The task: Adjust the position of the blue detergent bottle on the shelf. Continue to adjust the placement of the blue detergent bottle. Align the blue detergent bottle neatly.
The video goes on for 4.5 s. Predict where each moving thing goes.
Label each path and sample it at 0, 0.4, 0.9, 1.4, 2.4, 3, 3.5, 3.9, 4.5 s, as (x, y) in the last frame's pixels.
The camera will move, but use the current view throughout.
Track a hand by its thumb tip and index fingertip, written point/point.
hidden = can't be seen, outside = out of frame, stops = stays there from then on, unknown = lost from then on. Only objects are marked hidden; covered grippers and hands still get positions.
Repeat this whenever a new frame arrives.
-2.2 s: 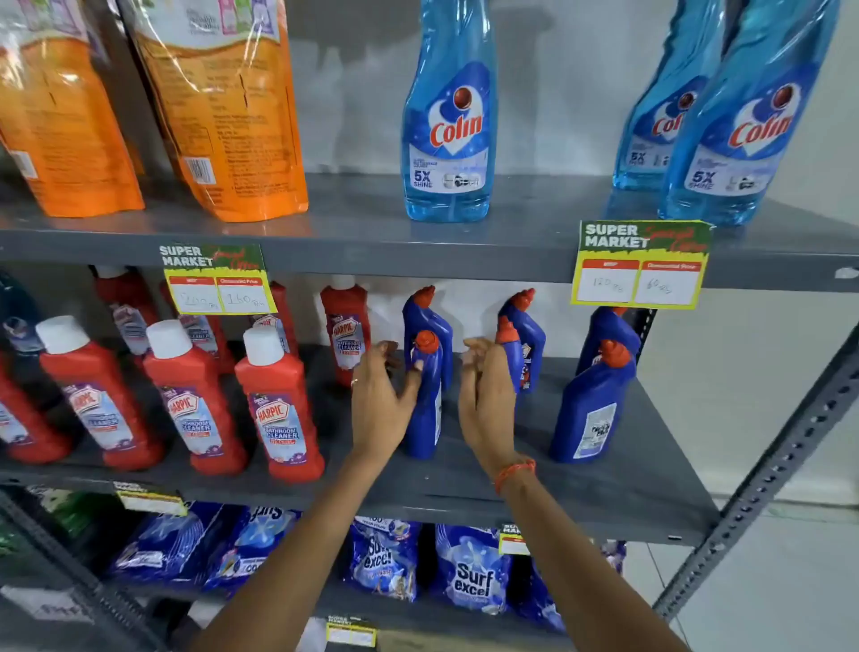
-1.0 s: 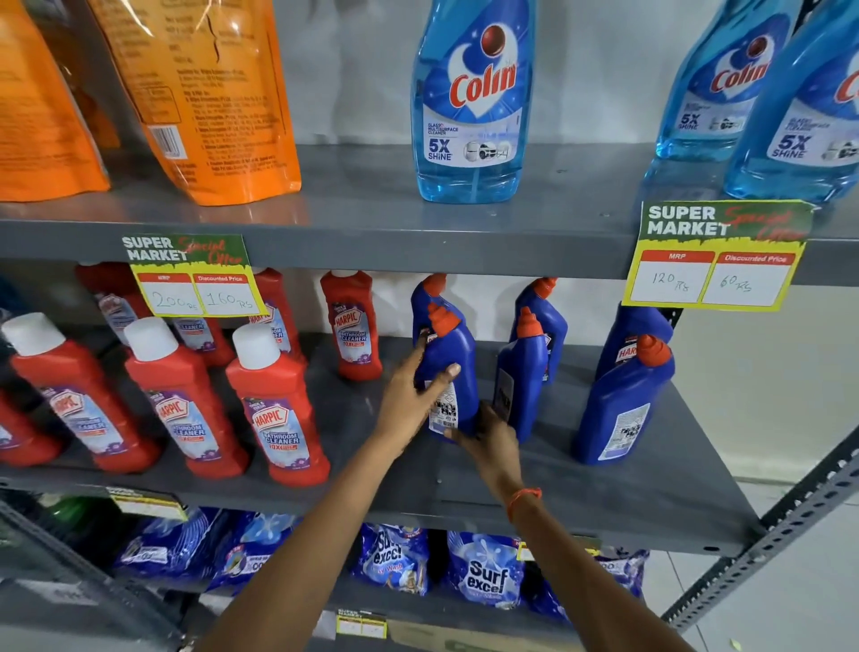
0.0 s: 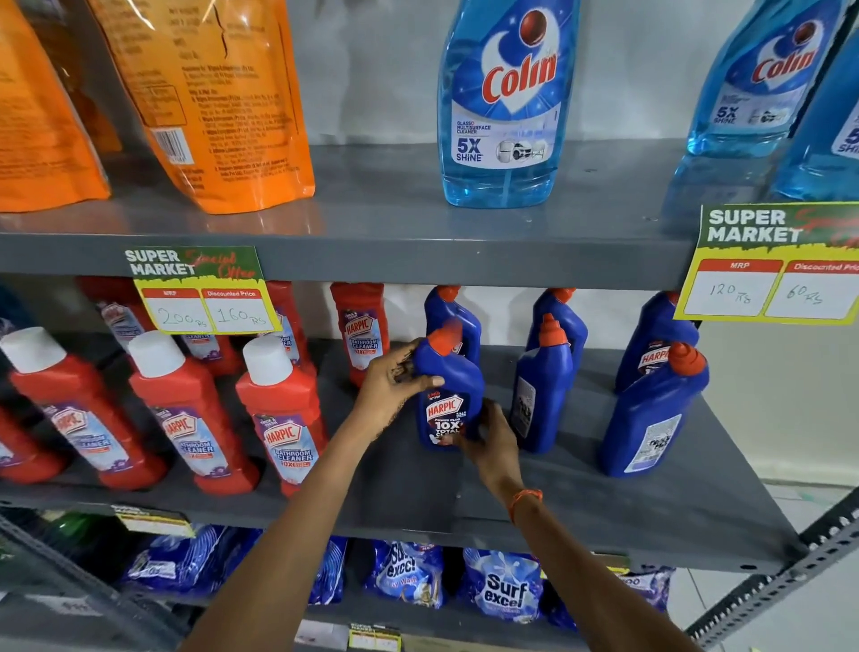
blue Harpic bottle with orange cap: (542, 387) (542, 387) (546, 379) (569, 398) (556, 415) (573, 417) stops
blue Harpic bottle with orange cap: (651, 414) (651, 414) (651, 414) (651, 414) (651, 414) (651, 414) (653, 414) (697, 399) (697, 406)
left hand: (438, 383)/(432, 346) (440, 380)/(417, 335) (534, 394)/(528, 343) (571, 399)/(564, 352) (559, 408)/(541, 382) (631, 408)/(571, 338) (672, 417)/(642, 377) (733, 401)/(686, 358) (707, 408)/(698, 383)
right hand: (451, 438)/(467, 411) (453, 436)/(465, 409) (519, 424)/(547, 403) (551, 442)/(563, 419) (567, 459)/(567, 415) (673, 445)/(683, 394) (645, 460)/(659, 439) (675, 454)/(710, 448) (697, 463)/(721, 440)

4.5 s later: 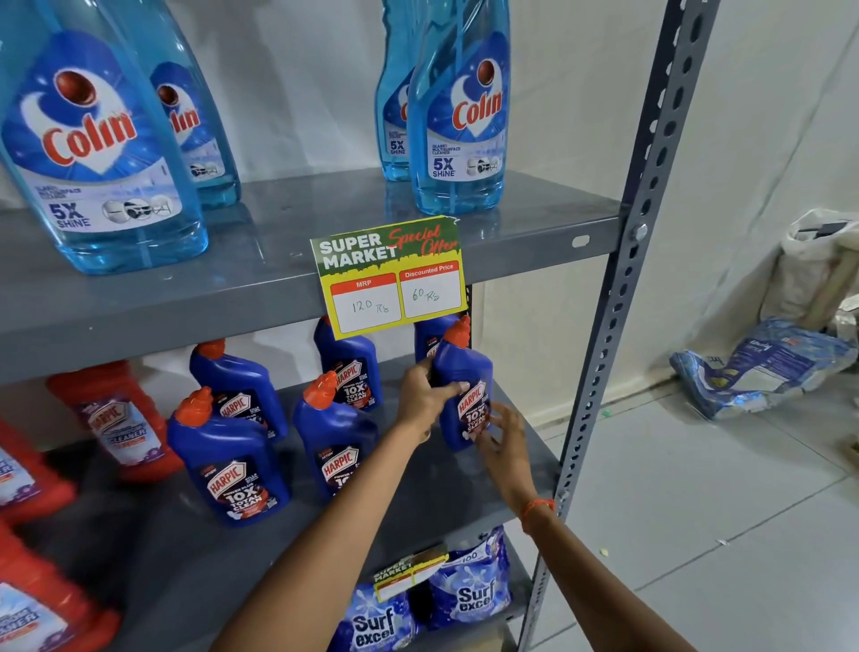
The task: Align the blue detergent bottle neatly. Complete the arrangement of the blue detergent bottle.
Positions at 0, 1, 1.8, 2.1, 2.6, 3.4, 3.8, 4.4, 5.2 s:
blue Harpic bottle with orange cap: (336, 438) (336, 438) (336, 438) (336, 438) (336, 438) (336, 438) (342, 440) (376, 474) (384, 468)
blue Harpic bottle with orange cap: (462, 387) (464, 390) (503, 429) (507, 432) stops
left hand: (466, 386)/(456, 368) (453, 413)/(441, 402) (486, 454)/(477, 441) (490, 456)/(482, 442) (494, 459)/(486, 446) (343, 427)/(302, 394) (332, 476)/(323, 460) (357, 511)/(350, 488) (222, 456)/(168, 431)
right hand: (477, 435)/(490, 408) (494, 412)/(483, 403) (531, 447)/(526, 431) (534, 448)/(529, 434) (534, 450)/(527, 434) (398, 416)/(407, 383) (363, 447)/(365, 440) (395, 484)/(390, 470) (252, 438)/(266, 385)

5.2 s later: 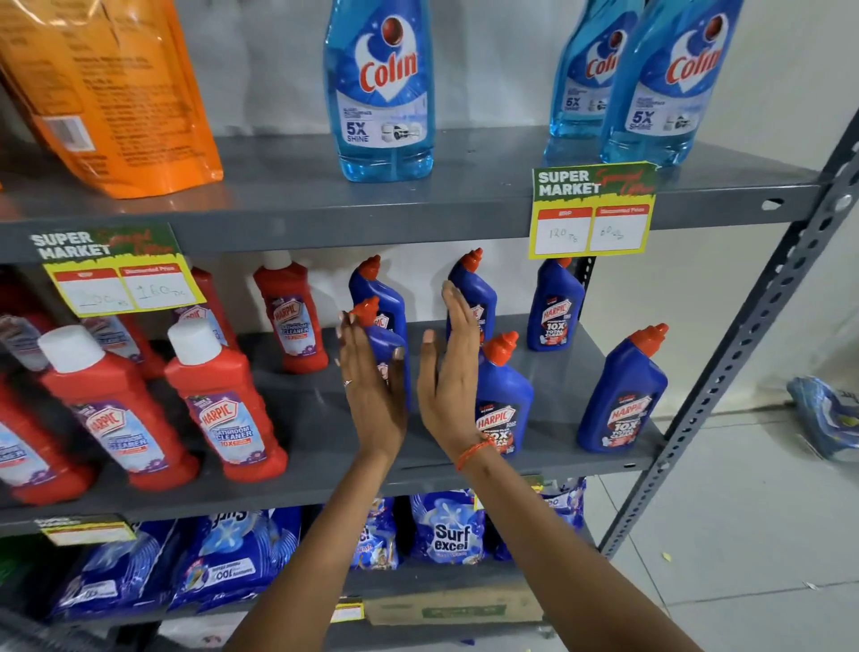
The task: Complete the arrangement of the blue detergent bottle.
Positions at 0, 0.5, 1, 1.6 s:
blue Harpic bottle with orange cap: (384, 356) (376, 362) (369, 399) (366, 411)
left hand: (394, 347)/(352, 322) (362, 366)/(363, 364) (351, 407)/(353, 408) (348, 416)/(343, 410)
right hand: (426, 335)/(441, 295) (392, 366)/(401, 349) (389, 408)/(398, 390) (392, 423)/(399, 406)

